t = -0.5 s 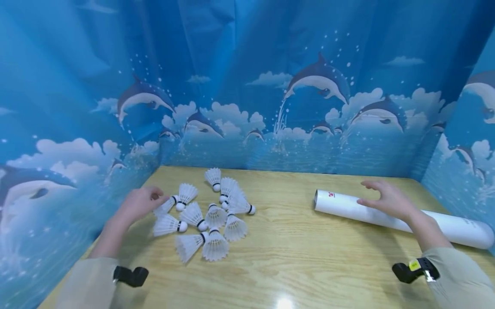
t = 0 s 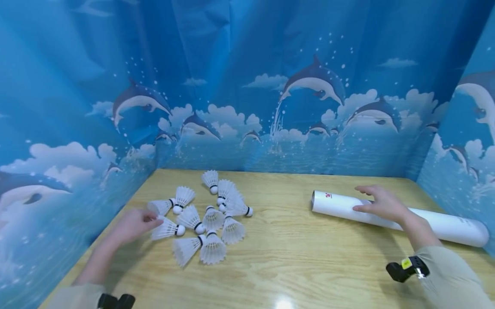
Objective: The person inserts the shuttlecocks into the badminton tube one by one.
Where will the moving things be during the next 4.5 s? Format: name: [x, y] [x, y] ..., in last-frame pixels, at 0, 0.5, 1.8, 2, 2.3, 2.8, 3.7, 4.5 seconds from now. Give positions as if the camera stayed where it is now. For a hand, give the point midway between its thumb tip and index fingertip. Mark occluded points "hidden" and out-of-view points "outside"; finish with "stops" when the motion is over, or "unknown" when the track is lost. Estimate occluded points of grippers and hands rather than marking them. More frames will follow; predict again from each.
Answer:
white badminton tube: [397, 217] [397, 217] [400, 216] [399, 214] [396, 212] [388, 209] [371, 213] [368, 218]
white shuttlecock: [167, 229] [167, 227] [174, 206] [182, 202] [194, 196] [223, 191] [261, 191] [276, 201]
left hand: [160, 223] [159, 224] [167, 203] [173, 198] [187, 193] [215, 189] [253, 189] [269, 200]
right hand: [353, 198] [346, 205] [349, 199] [348, 196] [347, 193] [342, 193] [329, 205] [324, 211]

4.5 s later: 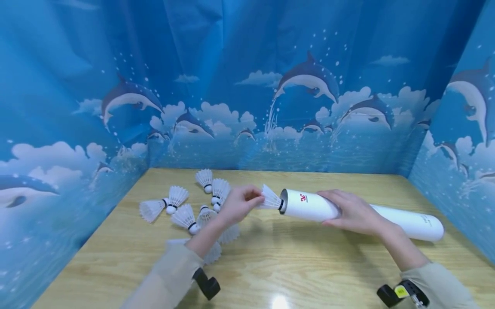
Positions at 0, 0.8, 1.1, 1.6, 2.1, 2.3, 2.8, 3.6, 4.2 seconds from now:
white shuttlecock: [271, 200] [280, 197] stops
left hand: [264, 199] [276, 199] [281, 199] [286, 198] [287, 200] [287, 201] [275, 197] [212, 198] [177, 223]

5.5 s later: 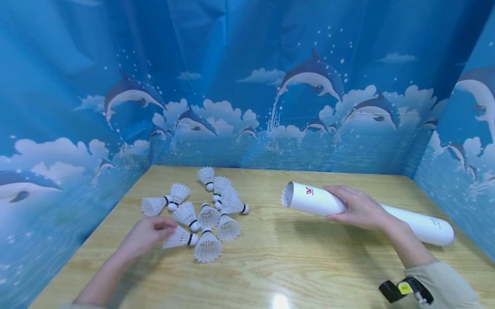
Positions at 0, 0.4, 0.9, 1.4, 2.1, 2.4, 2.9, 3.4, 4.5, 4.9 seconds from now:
white shuttlecock: [180, 238] [181, 225] [192, 214] [219, 206] [244, 199] [257, 195] [272, 193] [279, 196] [283, 195] [283, 195]
left hand: [174, 229] [174, 218] [185, 205] [211, 199] [237, 195] [250, 191] [267, 189] [274, 192] [282, 198] [285, 199]

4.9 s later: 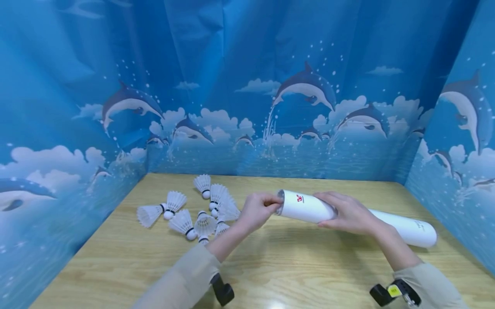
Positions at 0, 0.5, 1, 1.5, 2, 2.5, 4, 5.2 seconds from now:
white shuttlecock: [203, 241] [203, 241] [203, 241] [203, 241] [203, 241] [203, 241] [205, 247] [215, 222]
left hand: [282, 205] [283, 206] [284, 207] [265, 199] [238, 203] [216, 221] [199, 237] [204, 211]

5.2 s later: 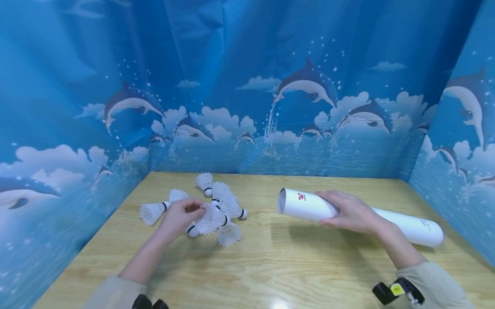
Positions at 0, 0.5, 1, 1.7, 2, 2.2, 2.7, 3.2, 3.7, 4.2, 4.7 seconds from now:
white shuttlecock: [211, 220] [228, 209] [250, 203] [269, 200] [273, 202] [273, 202] [277, 201] stops
left hand: [205, 209] [224, 200] [243, 196] [263, 195] [269, 195] [269, 196] [273, 199] [276, 201] [278, 202] [278, 201] [264, 198]

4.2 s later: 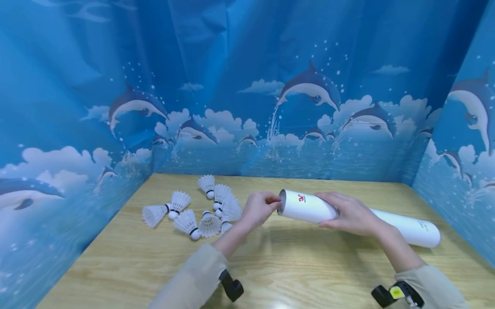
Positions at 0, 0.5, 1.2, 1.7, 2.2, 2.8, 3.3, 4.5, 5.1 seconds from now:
white shuttlecock: [226, 227] [226, 227] [226, 227] [226, 227] [232, 238] [226, 234] [228, 223] [251, 208] [268, 204]
left hand: [280, 203] [266, 200] [238, 211] [230, 223] [231, 228] [226, 224] [223, 217] [244, 199] [258, 198]

